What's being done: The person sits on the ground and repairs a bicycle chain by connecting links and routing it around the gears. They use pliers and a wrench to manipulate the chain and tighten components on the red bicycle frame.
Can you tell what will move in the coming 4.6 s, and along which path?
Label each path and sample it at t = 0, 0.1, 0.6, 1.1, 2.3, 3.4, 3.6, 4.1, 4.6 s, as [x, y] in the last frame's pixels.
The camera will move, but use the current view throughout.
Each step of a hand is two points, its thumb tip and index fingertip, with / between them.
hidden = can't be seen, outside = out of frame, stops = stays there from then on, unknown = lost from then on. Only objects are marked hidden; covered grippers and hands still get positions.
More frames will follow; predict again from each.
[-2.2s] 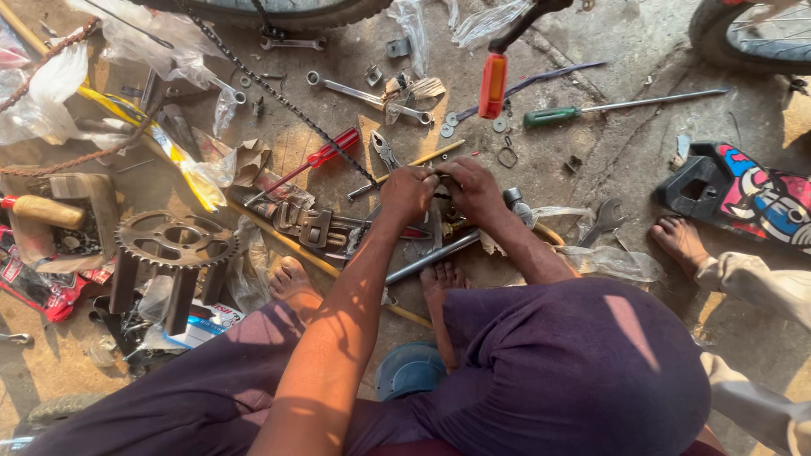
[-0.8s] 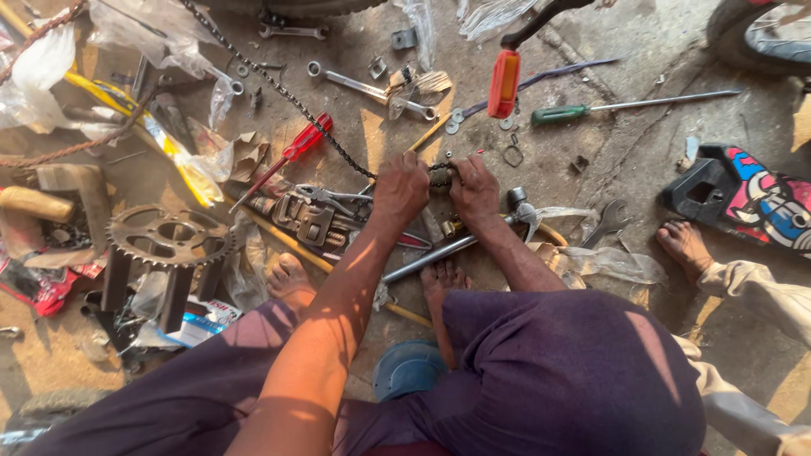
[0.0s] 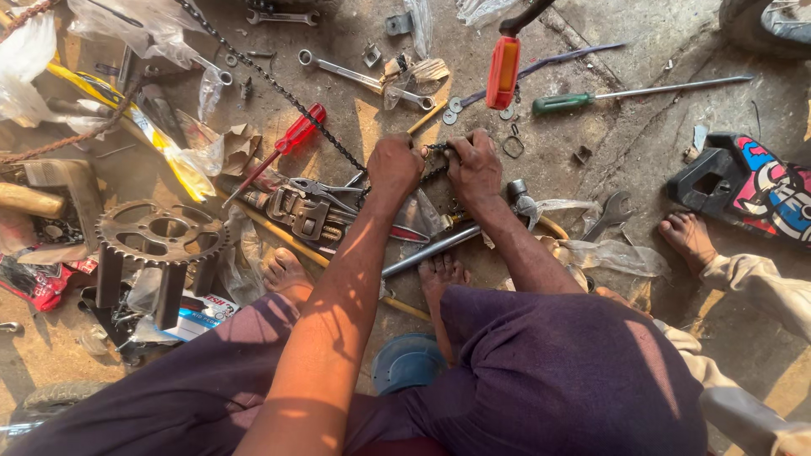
long black bicycle chain: [317, 124] [320, 128] [325, 130] [326, 128] [330, 127] [320, 118] [351, 143] [343, 133] [342, 129]
steel claw hammer: [471, 232] [471, 232] [477, 234] [530, 206] [494, 187] [525, 149] stops
left hand: [419, 151]/[412, 149] [420, 151]/[412, 154] [430, 151]/[409, 146] [429, 145]/[411, 144] [432, 146]/[411, 146] [412, 162]/[411, 158] [278, 93]/[257, 76] outside unknown
right hand: [448, 151]/[452, 148] [450, 150]/[451, 145] [466, 237]/[476, 225] [510, 226]/[533, 206] [484, 198]/[486, 165] [454, 152]/[459, 152] [459, 154]/[465, 157] stops

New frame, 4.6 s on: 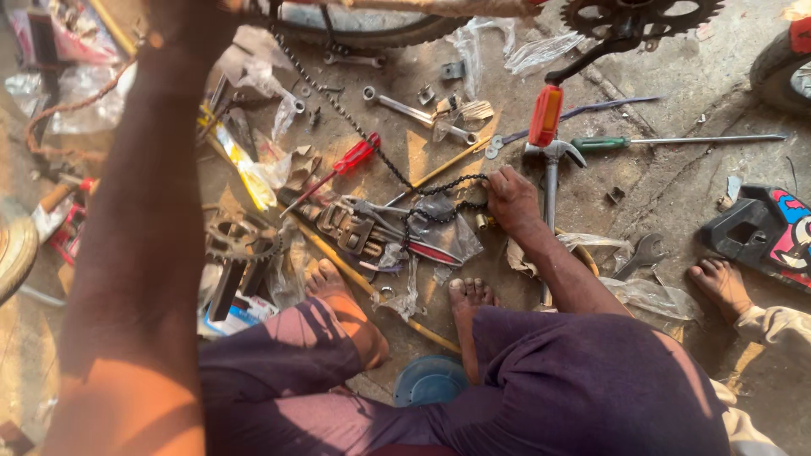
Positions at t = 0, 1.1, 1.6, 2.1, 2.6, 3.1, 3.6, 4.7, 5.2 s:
right hand: [487, 185]/[493, 188] [487, 182]/[493, 182] [484, 181]/[490, 177] [485, 194]/[493, 176] [485, 191]/[491, 175] [479, 190]/[486, 174] [507, 180]/[515, 165] [486, 182]/[489, 180] [488, 190]/[489, 188]

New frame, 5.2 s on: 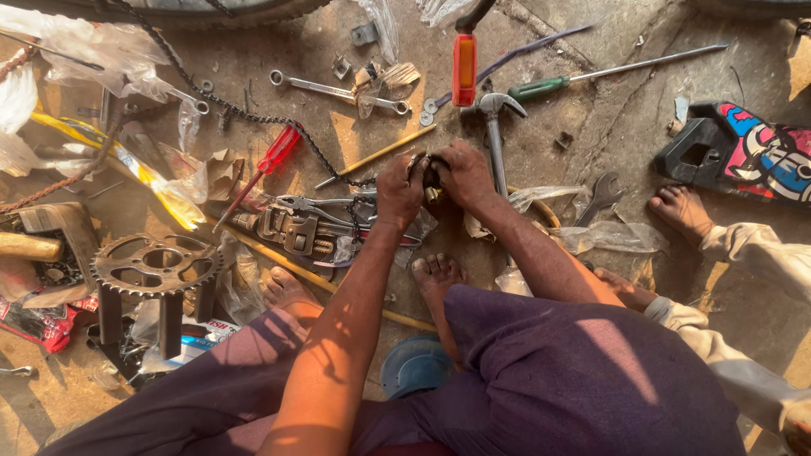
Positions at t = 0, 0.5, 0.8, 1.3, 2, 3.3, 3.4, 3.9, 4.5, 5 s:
long black bicycle chain: [314, 149] [316, 149] [316, 149] [314, 148] [313, 139] [294, 176] [256, 184] [286, 142] [366, 131] [227, 133]
steel claw hammer: [495, 146] [495, 146] [496, 144] [502, 169] [517, 168] [531, 198] stops
left hand: [424, 161]/[421, 153] [424, 161]/[423, 155] [426, 159]/[424, 153] [426, 160]/[422, 155] [416, 148]/[415, 143] [366, 243]/[364, 221] [362, 244]/[358, 227] [371, 244]/[382, 231] [405, 246]/[412, 239] [390, 201]/[393, 196]
right hand: [438, 164]/[438, 161] [438, 161]/[442, 154] [474, 158]/[474, 137] [493, 182]/[500, 167] [504, 193]/[516, 151] [384, 223]/[372, 195] [382, 228]/[368, 204] [412, 227]/[405, 220] [459, 252]/[451, 243] [415, 207]/[409, 196]

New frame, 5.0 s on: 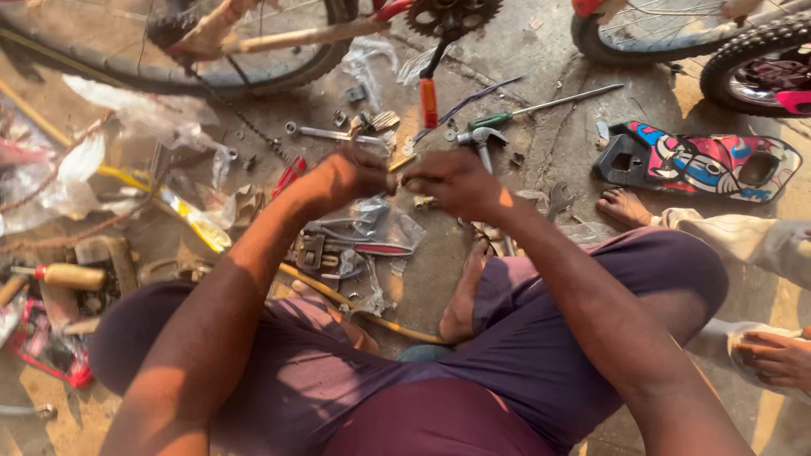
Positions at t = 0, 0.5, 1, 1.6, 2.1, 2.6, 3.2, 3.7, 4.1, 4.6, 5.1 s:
long black bicycle chain: [279, 152] [279, 140] [276, 149] [293, 146] [296, 148] [311, 169] [308, 156] [293, 136] [280, 120] [275, 125] [289, 147]
short piece of black chain: hidden hidden hidden hidden hidden [418, 199] [443, 155] [570, 145] stops
left hand: [393, 190]/[394, 194] [379, 184]/[380, 188] [384, 200]/[381, 199] [378, 222]/[381, 225] [382, 203]/[388, 199] [372, 259]/[377, 260] [372, 239]/[383, 239] [389, 160]/[381, 165] [376, 156]/[377, 154] [371, 142]/[374, 138] [381, 137]/[384, 130]
right hand: [411, 191]/[406, 189] [399, 179]/[401, 179] [403, 190]/[407, 193] [409, 218]/[409, 220] [409, 199]/[404, 198] [418, 260]/[414, 258] [448, 164]/[449, 158] [475, 136]/[475, 122] [464, 113]/[458, 109] [457, 126]/[464, 122] [413, 116]/[407, 107]

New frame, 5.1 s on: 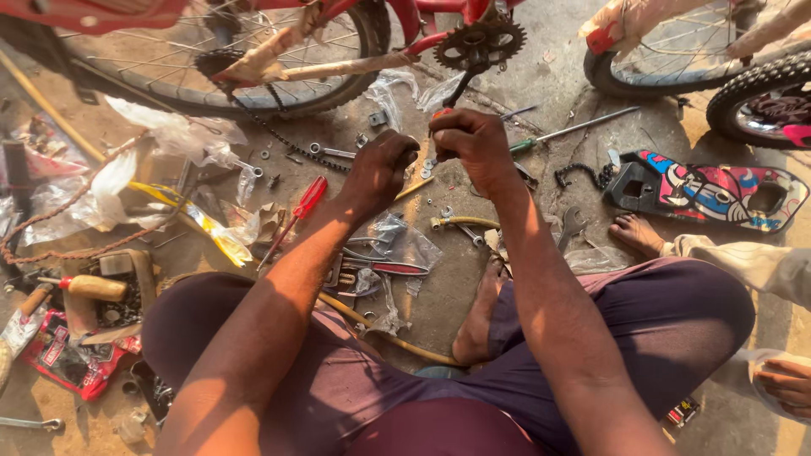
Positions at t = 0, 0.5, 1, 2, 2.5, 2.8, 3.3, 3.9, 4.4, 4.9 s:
long black bicycle chain: [323, 162] [311, 164] [310, 161] [335, 170] [271, 154] [262, 151] [263, 154] [265, 153] [259, 152] [362, 130]
left hand: [410, 155]/[413, 149] [402, 157]/[404, 151] [406, 157]/[405, 155] [272, 103]/[262, 96] [264, 86]/[285, 81] [279, 76]/[294, 77] [276, 81]/[284, 79] [275, 78]/[291, 75] [272, 82]/[289, 71] [324, 103]/[317, 87]
right hand: [441, 137]/[436, 129] [425, 143]/[418, 137] [423, 144]/[416, 140] [391, 131]/[390, 133] [348, 92]/[352, 88] [308, 87]/[324, 58] [293, 73]/[306, 69] [310, 76]/[309, 62] [304, 67]/[310, 53] [375, 90]/[384, 79]

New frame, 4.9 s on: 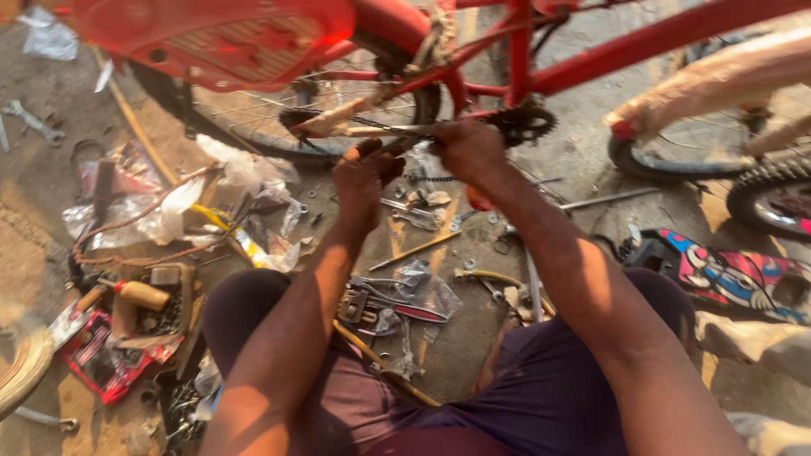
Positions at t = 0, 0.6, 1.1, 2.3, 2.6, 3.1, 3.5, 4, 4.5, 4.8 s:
long black bicycle chain: [412, 177] [416, 142] [414, 172] [407, 164] [403, 171] [413, 170] [412, 174] [417, 169] [421, 190] [420, 187]
left hand: [385, 153]/[380, 140] [402, 146]/[407, 109] [405, 136]/[420, 98] [413, 128]/[423, 101] [399, 109]/[421, 111] [392, 102]/[415, 93] [404, 111]/[415, 93] [419, 123]/[421, 98] [422, 133]/[425, 122] [422, 127]/[425, 113]
right hand: [427, 146]/[435, 139] [424, 152]/[425, 141] [448, 130]/[451, 125] [430, 122]/[441, 124] [436, 124]/[448, 130] [433, 128]/[438, 110] [429, 121]/[433, 118] [435, 124]/[439, 119] [473, 161]/[471, 146] [435, 169]/[432, 152]

